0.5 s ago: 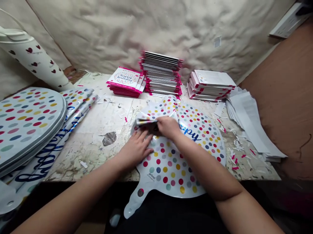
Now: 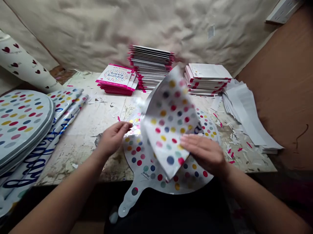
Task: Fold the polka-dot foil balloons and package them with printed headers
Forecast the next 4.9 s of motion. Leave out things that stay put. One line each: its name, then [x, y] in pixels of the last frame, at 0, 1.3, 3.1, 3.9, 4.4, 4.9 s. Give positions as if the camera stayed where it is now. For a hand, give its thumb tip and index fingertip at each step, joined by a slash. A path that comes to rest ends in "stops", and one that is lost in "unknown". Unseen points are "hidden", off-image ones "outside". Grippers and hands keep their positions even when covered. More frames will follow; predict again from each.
polka-dot foil birthday balloon: [169, 124] [165, 149] [163, 146] [178, 131] [175, 138] [171, 139]
left hand: [130, 127]/[133, 127] [169, 139]/[176, 131] [133, 142]/[137, 132] [169, 144]/[170, 141] [175, 136]/[178, 118] unknown
right hand: [189, 149]/[181, 144] [183, 159]/[175, 157] [192, 157]/[196, 164] [221, 103]/[223, 105] [216, 110]/[218, 110] [176, 167]/[169, 163]

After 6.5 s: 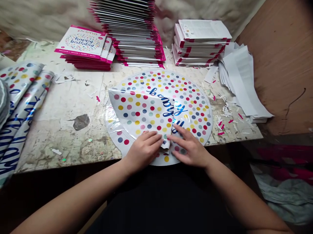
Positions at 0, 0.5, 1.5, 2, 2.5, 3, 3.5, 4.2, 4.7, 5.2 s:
polka-dot foil birthday balloon: [146, 117] [144, 119] [147, 125] [147, 125] [147, 123] [152, 127] [147, 118] [145, 116] [139, 117] [143, 116]
left hand: [160, 147]/[165, 142] [163, 150]/[167, 147] [102, 97]/[106, 95] [121, 101]/[132, 106] [106, 94]/[105, 86] [162, 119]/[167, 106] [170, 117]/[175, 104] [119, 118]/[123, 106] [158, 144]/[155, 123] [155, 138]/[153, 121]
right hand: [176, 151]/[170, 136] [174, 148]/[168, 133] [181, 136]/[172, 137] [182, 137]/[172, 138] [180, 137]/[170, 136] [180, 137]/[173, 138] [178, 114]/[178, 120] [172, 98]/[173, 104] [157, 114]/[156, 101] [169, 127]/[162, 126]

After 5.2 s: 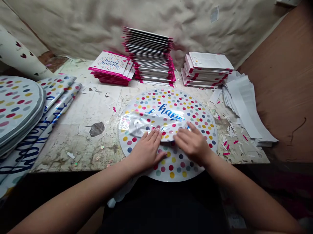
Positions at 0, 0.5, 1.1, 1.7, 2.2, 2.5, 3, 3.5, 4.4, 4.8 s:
polka-dot foil birthday balloon: [154, 129] [172, 151] [172, 129] [168, 129] [169, 114] [173, 141] [209, 125] [219, 124] [215, 128] [214, 104]
white and pink printed card sleeve: [211, 61] [211, 61] [211, 61] [211, 61] [211, 57] [194, 85] [183, 138] [179, 135] [181, 136] [180, 122]
left hand: [163, 151]/[162, 134] [160, 153]/[171, 151] [163, 131]/[159, 133] [158, 124]/[159, 125] [164, 116]/[164, 116] [160, 140]/[168, 142] [190, 120]/[192, 115] [200, 132]/[199, 130] [204, 141]/[201, 136] [208, 121]/[207, 114]
right hand: [178, 142]/[172, 140] [184, 154]/[174, 151] [182, 125]/[182, 133] [170, 129]/[172, 118] [195, 72]/[198, 59] [186, 101]/[179, 97] [216, 129]/[215, 132] [224, 130]/[223, 131] [218, 127]/[214, 127] [208, 132]/[209, 123]

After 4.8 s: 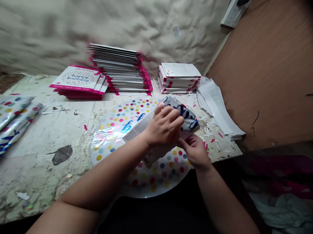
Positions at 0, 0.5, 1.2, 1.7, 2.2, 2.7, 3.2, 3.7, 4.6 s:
polka-dot foil birthday balloon: [182, 114] [151, 118] hidden hidden hidden hidden hidden hidden hidden
white and pink printed card sleeve: [154, 135] [144, 122] [139, 121] [155, 168] [154, 174] [157, 179] [155, 181] [147, 163] [149, 150]
left hand: [178, 130]/[177, 124] [144, 133]/[126, 103] [138, 132]/[129, 109] [144, 146]/[143, 150] [147, 152]/[145, 163] [146, 154]/[145, 162] [148, 151]/[148, 161] [137, 148]/[140, 155] [146, 184]/[147, 169]
right hand: [181, 140]/[182, 131] [159, 130]/[166, 114] [159, 130]/[161, 116] [161, 130]/[159, 133] [152, 144]/[150, 146] [156, 146]/[154, 149] [156, 149]/[155, 153] [188, 137]/[189, 140] [154, 182]/[153, 169]

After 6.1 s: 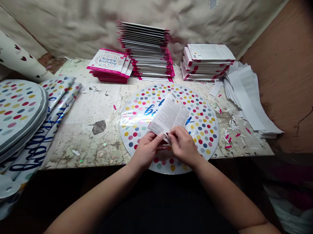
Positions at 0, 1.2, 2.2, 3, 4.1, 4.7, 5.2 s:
white and pink printed card sleeve: [169, 118] [140, 21] stops
polka-dot foil birthday balloon: [169, 124] [169, 124] [170, 124] [170, 126] [167, 105] [165, 106] [161, 104]
left hand: [164, 134]/[164, 135] [151, 37]/[157, 21] [160, 148]/[159, 148] [127, 141]/[140, 130] [154, 129]/[152, 118] [158, 129]/[157, 117] [167, 131]/[164, 116]
right hand: [174, 135]/[172, 138] [195, 145]/[188, 132] [172, 150]/[170, 151] [214, 139]/[206, 130] [204, 106]/[209, 109] [205, 119]/[211, 112] [186, 86]/[190, 80]

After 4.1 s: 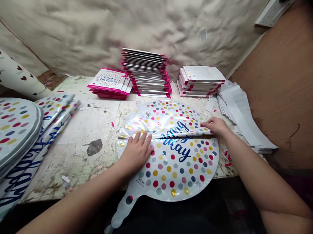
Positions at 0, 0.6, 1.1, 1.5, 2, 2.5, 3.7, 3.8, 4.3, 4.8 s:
polka-dot foil birthday balloon: [166, 122] [165, 122] [161, 120] [162, 121] [148, 118] [148, 116] [175, 150] [174, 149] [172, 150] [170, 153]
left hand: [154, 148]/[152, 135] [158, 148]/[157, 135] [168, 149]/[163, 133] [176, 153]/[170, 135] [161, 168]/[162, 157] [130, 138]/[130, 136] [176, 137]/[178, 130] [178, 139]/[182, 132] [159, 111]/[153, 107] [188, 148]/[196, 140]
right hand: [203, 122]/[208, 125] [204, 136]/[210, 128] [184, 104]/[188, 97] [206, 136]/[200, 128] [141, 137]/[128, 132] [142, 134]/[141, 131] [192, 158]/[183, 158] [192, 158]/[183, 159] [194, 159]/[185, 159] [196, 164]/[187, 164]

